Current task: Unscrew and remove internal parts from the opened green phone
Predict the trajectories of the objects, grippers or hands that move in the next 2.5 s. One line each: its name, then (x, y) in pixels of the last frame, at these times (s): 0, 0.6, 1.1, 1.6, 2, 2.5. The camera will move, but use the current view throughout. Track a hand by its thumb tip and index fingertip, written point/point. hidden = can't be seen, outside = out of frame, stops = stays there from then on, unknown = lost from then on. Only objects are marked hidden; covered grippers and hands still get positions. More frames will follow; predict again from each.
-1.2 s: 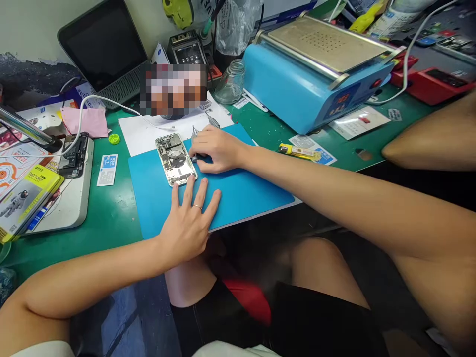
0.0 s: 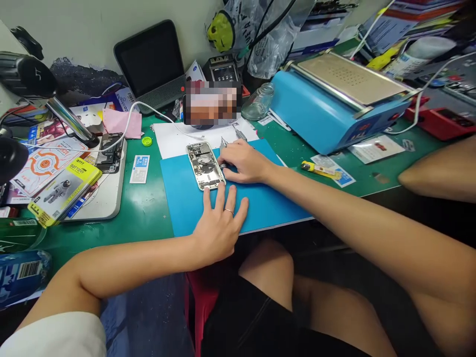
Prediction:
grey precision screwdriver: (230, 167) (232, 166) (241, 155) (239, 137) (246, 128) (236, 134)
left hand: (232, 234)/(246, 199) (235, 230)/(246, 198) (242, 227)/(249, 200) (246, 221)/(250, 201) (252, 227)/(248, 205) (251, 226)/(247, 202)
right hand: (224, 167)/(222, 166) (218, 170)/(222, 167) (232, 159)/(232, 159) (227, 142)/(225, 138) (236, 139)/(231, 128) (228, 149)/(230, 118)

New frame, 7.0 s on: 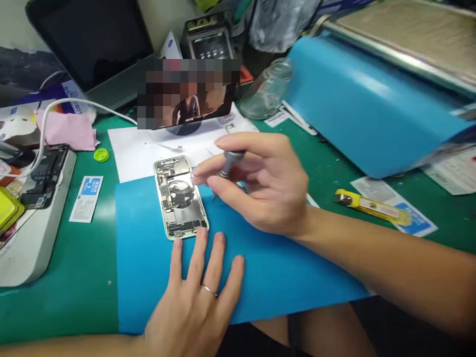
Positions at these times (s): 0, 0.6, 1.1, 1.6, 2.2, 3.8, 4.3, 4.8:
grey precision screwdriver: (227, 169) (212, 202) (209, 202) (217, 200) (219, 201) hidden hidden (214, 215)
right hand: (209, 183)/(214, 151) (199, 210)/(185, 207) (199, 215)/(197, 162) (203, 215)/(192, 183) (200, 212)/(194, 204) unknown

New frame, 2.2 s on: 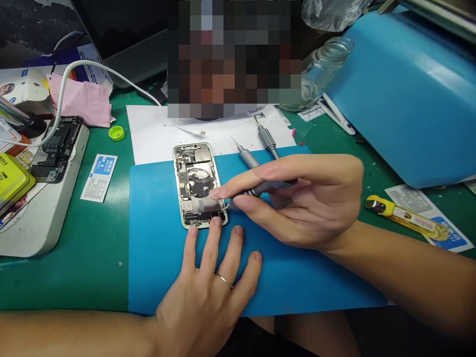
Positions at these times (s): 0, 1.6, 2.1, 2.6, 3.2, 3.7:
grey precision screwdriver: (262, 188) hidden hidden (252, 204) (246, 201) (246, 203)

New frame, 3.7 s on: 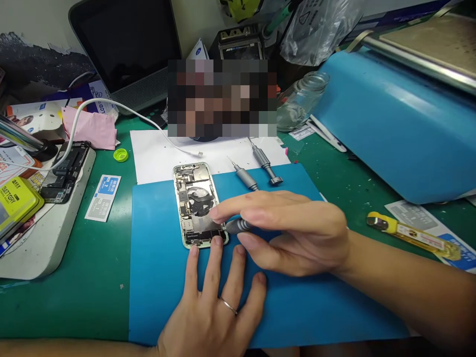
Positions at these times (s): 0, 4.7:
grey precision screwdriver: (242, 226) (251, 205)
left hand: (257, 322)/(262, 273) (261, 346)/(274, 274)
right hand: (238, 230)/(234, 223) (236, 205)/(236, 202)

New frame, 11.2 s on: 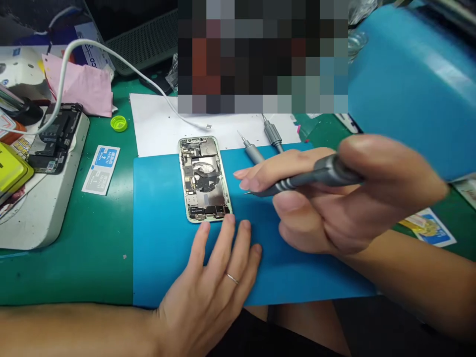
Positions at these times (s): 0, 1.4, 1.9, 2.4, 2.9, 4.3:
grey precision screwdriver: hidden (242, 212) (241, 210) (256, 189) (250, 161) (247, 161)
small black phone speaker module: (216, 210) (220, 211) (217, 210) (215, 183) (231, 162) (228, 162)
left hand: (244, 290)/(263, 246) outside/(282, 343) (273, 317)/(280, 303) (257, 293)/(272, 259) (251, 297)/(267, 247) (254, 295)/(267, 246)

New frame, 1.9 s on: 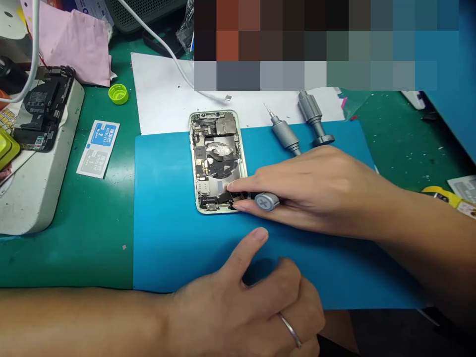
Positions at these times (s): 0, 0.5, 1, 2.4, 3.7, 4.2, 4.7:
grey precision screwdriver: (261, 199) (287, 173) (273, 142) (269, 141) hidden (348, 98) (313, 139)
small black phone speaker module: (228, 199) (229, 167) (247, 144) (245, 143) (252, 139) stops
left hand: (292, 323)/(299, 307) (271, 293)/(293, 258) (263, 295)/(288, 243) (267, 294)/(287, 243) (265, 300)/(287, 243) (275, 307)/(288, 242) (274, 304)/(288, 242)
right hand: (241, 200)/(230, 193) (252, 172)/(247, 165) (258, 148)/(252, 142) (256, 147)/(246, 140) unknown

